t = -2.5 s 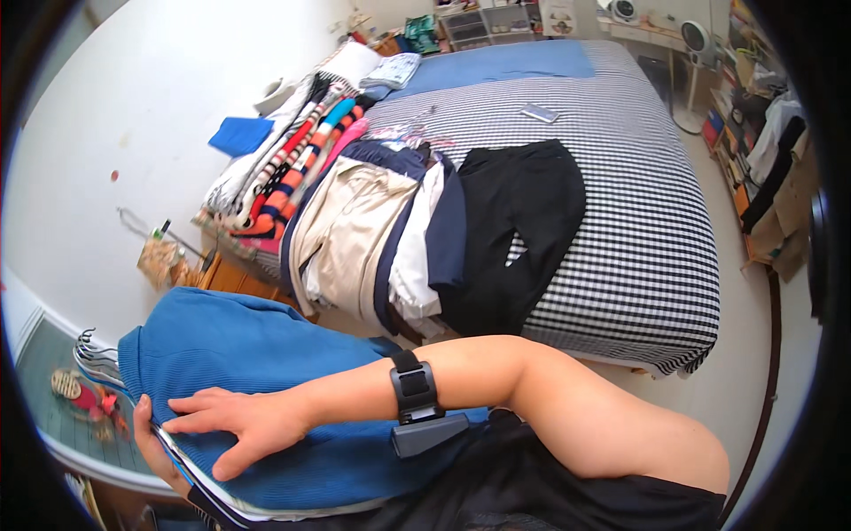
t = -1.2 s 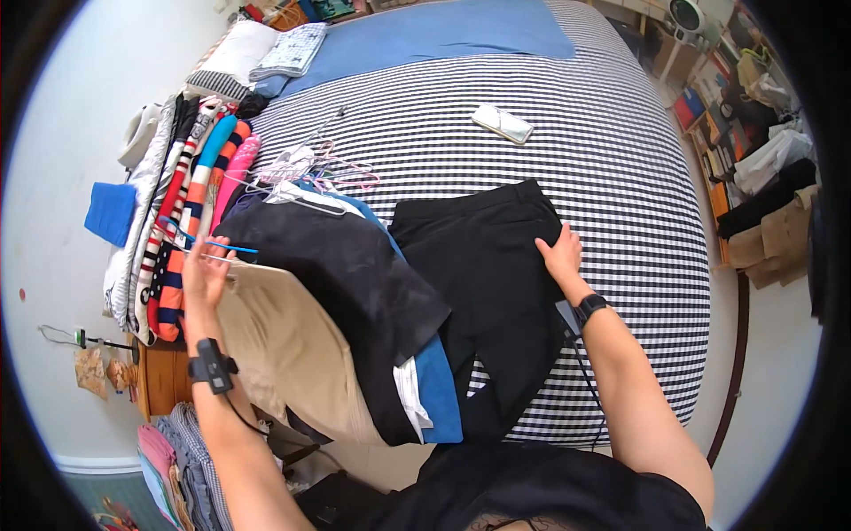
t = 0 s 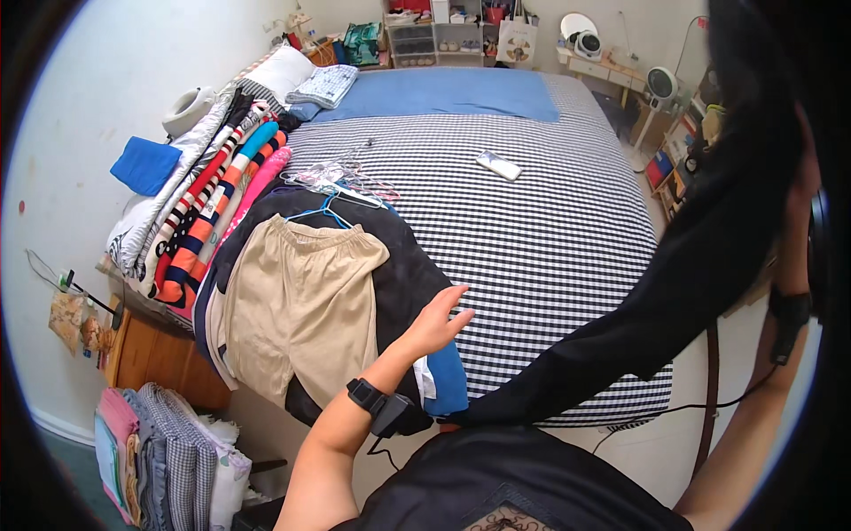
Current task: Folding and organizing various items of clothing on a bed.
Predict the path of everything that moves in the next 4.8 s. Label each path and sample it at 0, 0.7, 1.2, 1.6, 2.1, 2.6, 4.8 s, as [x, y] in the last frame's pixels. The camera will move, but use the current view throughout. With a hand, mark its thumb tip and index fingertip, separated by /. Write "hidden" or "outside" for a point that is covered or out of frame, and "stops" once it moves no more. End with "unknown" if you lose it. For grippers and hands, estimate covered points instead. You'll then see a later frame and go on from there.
black trousers: hidden [539, 330] [411, 333] [417, 486] outside outside [335, 372]
left hand: [466, 317]/[460, 289] [443, 314]/[440, 296] [358, 301]/[361, 256] [363, 510]/[358, 481] outside outside outside

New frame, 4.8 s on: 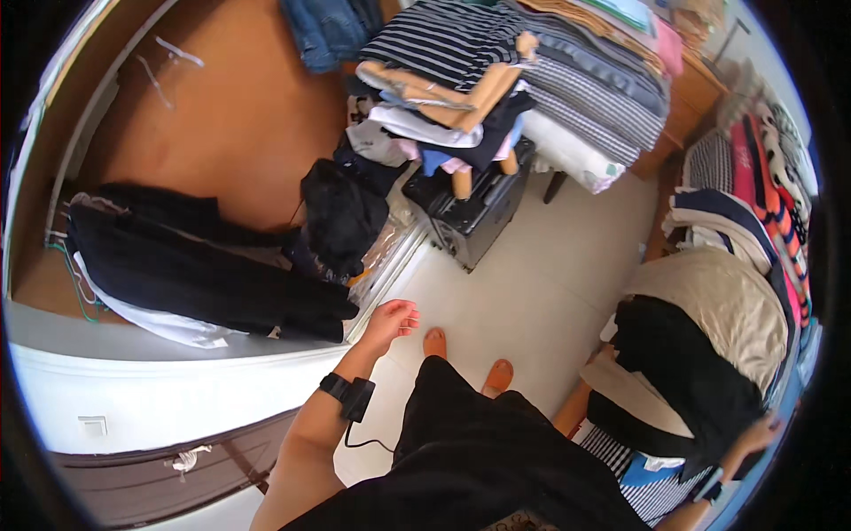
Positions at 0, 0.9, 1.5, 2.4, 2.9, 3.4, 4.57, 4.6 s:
dark navy fabric bundle: [342, 215] [331, 206] [338, 209] [321, 208] [327, 211] [325, 208] hidden hidden
left hand: [410, 305]/[415, 306] [334, 261]/[322, 249] [320, 239]/[306, 231] [305, 248]/[287, 243] [339, 229]/[323, 218] [361, 217]/[348, 200] [532, 285]/[541, 278] [547, 286]/[555, 280]

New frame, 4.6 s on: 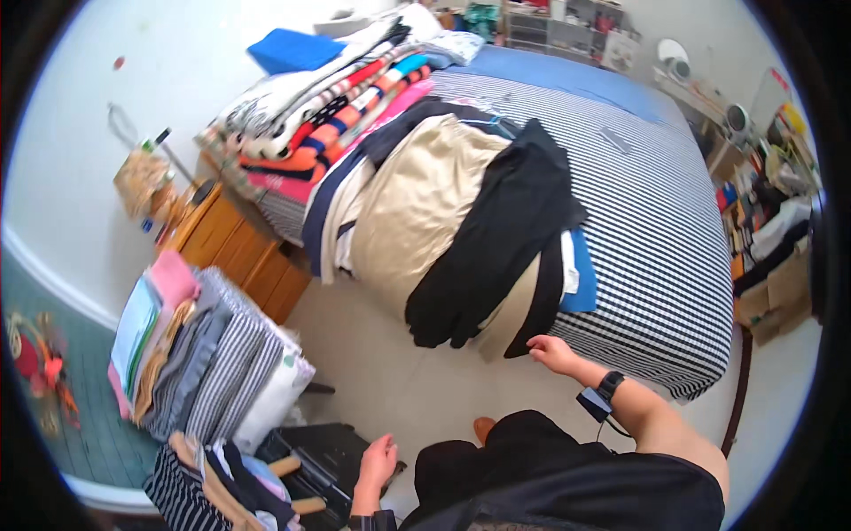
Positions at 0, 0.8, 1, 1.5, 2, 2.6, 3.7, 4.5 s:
black trousers: [495, 236] [525, 221] [539, 220] [561, 271] [575, 303] [578, 238] [677, 263] [708, 230]
left hand: [395, 447]/[389, 436] [498, 211]/[489, 194] [528, 223]/[529, 209] [571, 259]/[577, 254] [613, 254]/[599, 241] [600, 172]/[597, 165] [549, 148]/[542, 139] [663, 189]/[671, 166]
right hand: [533, 352]/[529, 346] [591, 275]/[589, 274] [575, 222]/[577, 223] [600, 239]/[593, 231] [606, 288]/[594, 281] [644, 217]/[640, 201] [744, 175]/[744, 181] [789, 166]/[783, 160]

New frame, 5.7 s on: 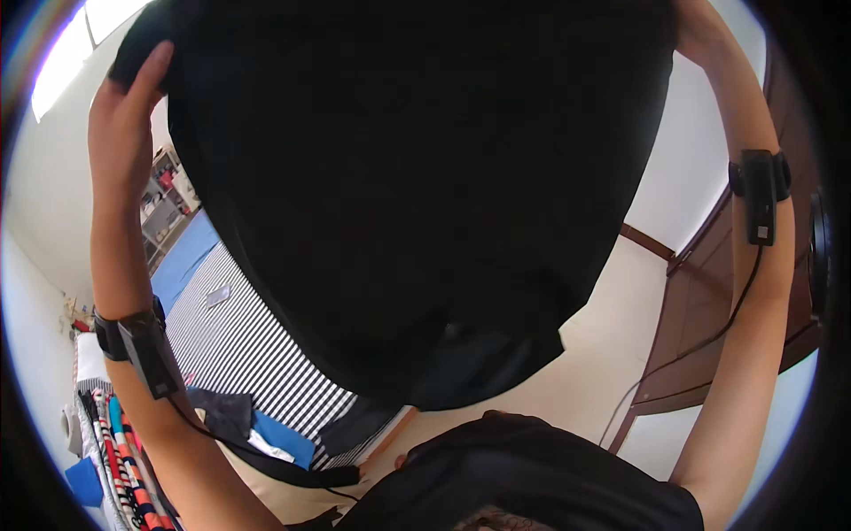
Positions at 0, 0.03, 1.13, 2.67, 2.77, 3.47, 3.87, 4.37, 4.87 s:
black trousers: [419, 186] [437, 179] outside [288, 218] [262, 202] [247, 309] [300, 326] [306, 321] [310, 311]
left hand: [161, 53]/[155, 51] [179, 32]/[174, 34] [198, 23]/[202, 8] unknown

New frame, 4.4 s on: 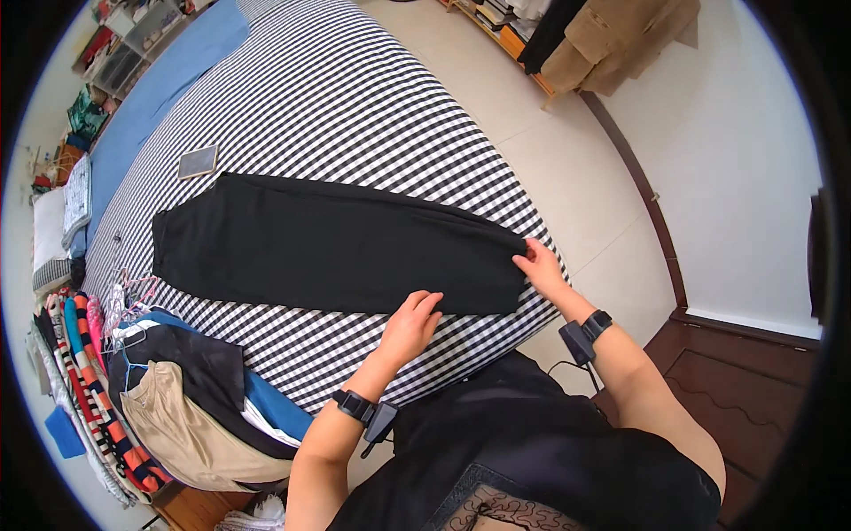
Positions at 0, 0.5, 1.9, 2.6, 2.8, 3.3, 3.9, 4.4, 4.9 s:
black trousers: [332, 247] [349, 252] [358, 237] [343, 238] [331, 248] [335, 252] [332, 267] [356, 301] [374, 290]
left hand: [439, 317]/[440, 297] [482, 317]/[496, 279] [367, 273]/[394, 246] [509, 287]/[514, 267] [431, 261]/[430, 246] [218, 288]/[203, 286] [182, 295]/[171, 294] [265, 257]/[251, 243] [249, 245]/[236, 234]
right hand: [513, 259]/[516, 246] [514, 253]/[508, 233] [516, 207]/[511, 209] [517, 237]/[506, 235] [534, 224]/[515, 232] [606, 263]/[604, 255] [618, 247]/[616, 240] [568, 256]/[565, 257] [561, 240]/[563, 235]

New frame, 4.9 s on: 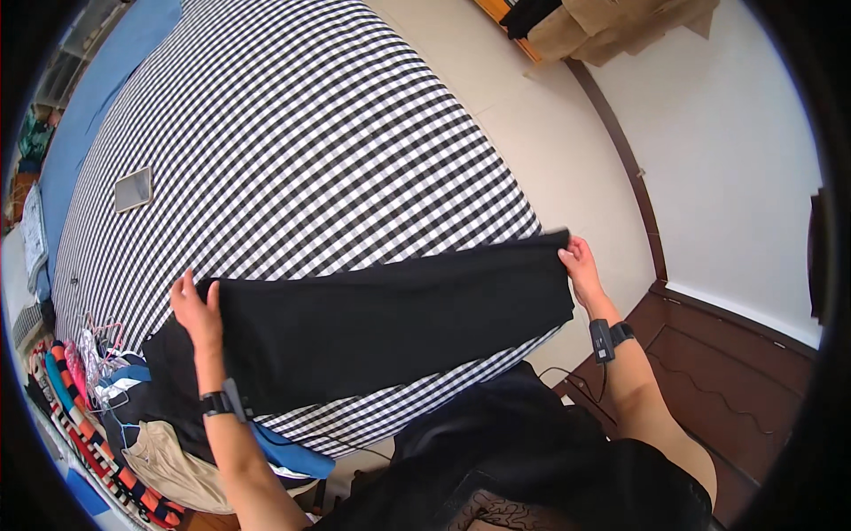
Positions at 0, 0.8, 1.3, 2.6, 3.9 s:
black trousers: [359, 332] [381, 317] [387, 319] [347, 327] [361, 341]
left hand: [208, 284]/[192, 275] [387, 369]/[386, 365] [383, 376]/[381, 369] [279, 354]/[252, 335] [424, 317]/[400, 283]
right hand: [562, 251]/[563, 243] [555, 313]/[556, 307] [547, 314]/[552, 306] [598, 254]/[592, 249] [626, 317]/[621, 284]

